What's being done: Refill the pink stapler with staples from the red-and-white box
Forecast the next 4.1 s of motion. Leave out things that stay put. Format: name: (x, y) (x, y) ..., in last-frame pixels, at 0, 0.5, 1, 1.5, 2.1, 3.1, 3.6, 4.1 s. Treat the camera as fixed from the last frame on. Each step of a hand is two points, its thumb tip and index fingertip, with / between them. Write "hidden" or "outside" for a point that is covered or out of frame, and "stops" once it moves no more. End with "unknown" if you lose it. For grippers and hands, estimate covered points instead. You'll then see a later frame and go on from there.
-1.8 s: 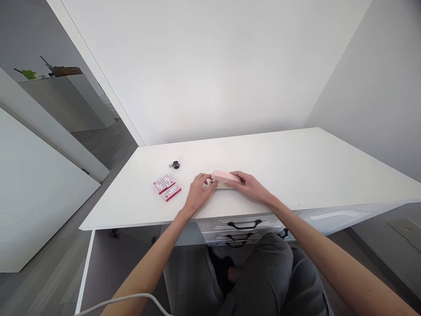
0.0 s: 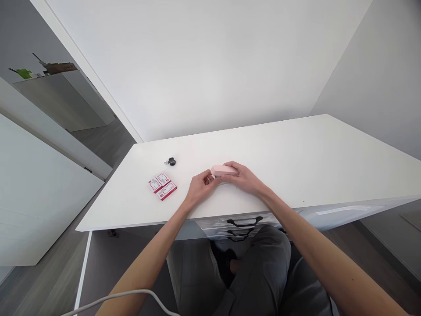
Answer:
pink stapler: (224, 172) (225, 171) (229, 172) (235, 173) (237, 175) stops
red-and-white staple box: (167, 190) (167, 190) (167, 190) (167, 190) (167, 190) (167, 191) (174, 192) (209, 194)
left hand: (222, 178)/(213, 184) (223, 179)/(221, 178) (222, 180)/(223, 175) (222, 181)/(222, 179) (220, 181)/(220, 180) (174, 191)/(169, 183) (172, 199)/(167, 193) (207, 202)/(203, 191)
right hand: (222, 176)/(221, 170) (223, 174)/(221, 169) (227, 169)/(225, 164) (232, 164)/(232, 163) (257, 162)/(258, 159) (253, 176)/(255, 172) (253, 176)/(256, 168) (231, 193)/(230, 193)

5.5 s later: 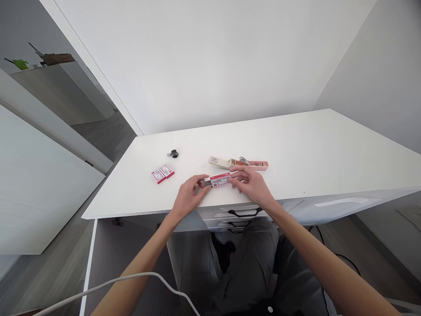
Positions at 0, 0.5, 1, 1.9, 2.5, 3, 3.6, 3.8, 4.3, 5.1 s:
red-and-white staple box: (219, 180) (219, 178) (217, 179) (212, 171) (219, 180) (218, 183) (218, 184) (208, 177) (168, 182) (168, 181)
left hand: (210, 186)/(210, 178) (207, 184)/(210, 179) (205, 184)/(209, 180) (207, 184)/(206, 174) (212, 186)/(210, 183) (214, 189)/(209, 189) (214, 188)/(211, 191) (201, 179)/(199, 188) (161, 182)/(155, 190) (193, 192)/(187, 192)
right hand: (228, 178)/(230, 173) (232, 178)/(230, 179) (229, 180)/(228, 182) (221, 166)/(219, 166) (228, 173)/(228, 170) (227, 176)/(224, 174) (225, 179)/(224, 178) (227, 177)/(225, 173) (225, 182)/(223, 180) (210, 188)/(212, 191)

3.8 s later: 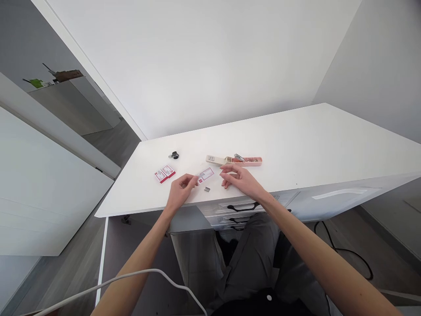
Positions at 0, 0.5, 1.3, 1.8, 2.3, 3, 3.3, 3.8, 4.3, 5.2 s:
red-and-white staple box: (205, 175) (169, 181) stops
small strip of metal staples: (207, 189) (207, 189) (206, 185) (209, 180) (212, 179) (214, 176) (219, 167) (233, 154) (233, 156) hidden
left hand: (198, 176)/(197, 185) (163, 181)/(158, 189) (192, 189)/(186, 189) (209, 182)/(208, 182) (214, 178)/(214, 183) (206, 172)/(212, 157) (206, 173)/(214, 162) stops
right hand: (221, 173)/(220, 170) (220, 178)/(218, 177) (207, 184)/(209, 187) (210, 179)/(211, 183) (213, 181)/(212, 182) (213, 176)/(213, 176) (220, 168)/(219, 167) (235, 153)/(234, 155) (235, 154)/(235, 157) (245, 157)/(249, 152)

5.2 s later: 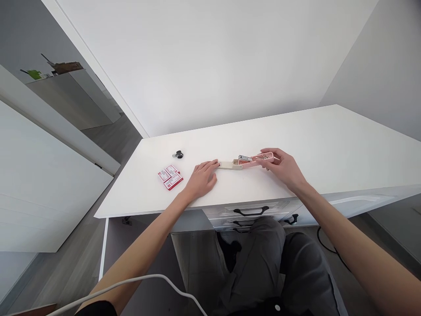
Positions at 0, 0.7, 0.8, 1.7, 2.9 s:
pink stapler: (242, 162) (232, 159) (230, 158) (223, 162) (243, 161)
left hand: (214, 175)/(221, 165) (215, 176)/(221, 165) (215, 176)/(222, 166) (216, 176)/(218, 164) (178, 191)/(173, 181)
right hand: (257, 159)/(260, 153) (230, 154)/(233, 150) (228, 155)/(230, 151) (219, 162)/(223, 162) (240, 175)/(247, 163)

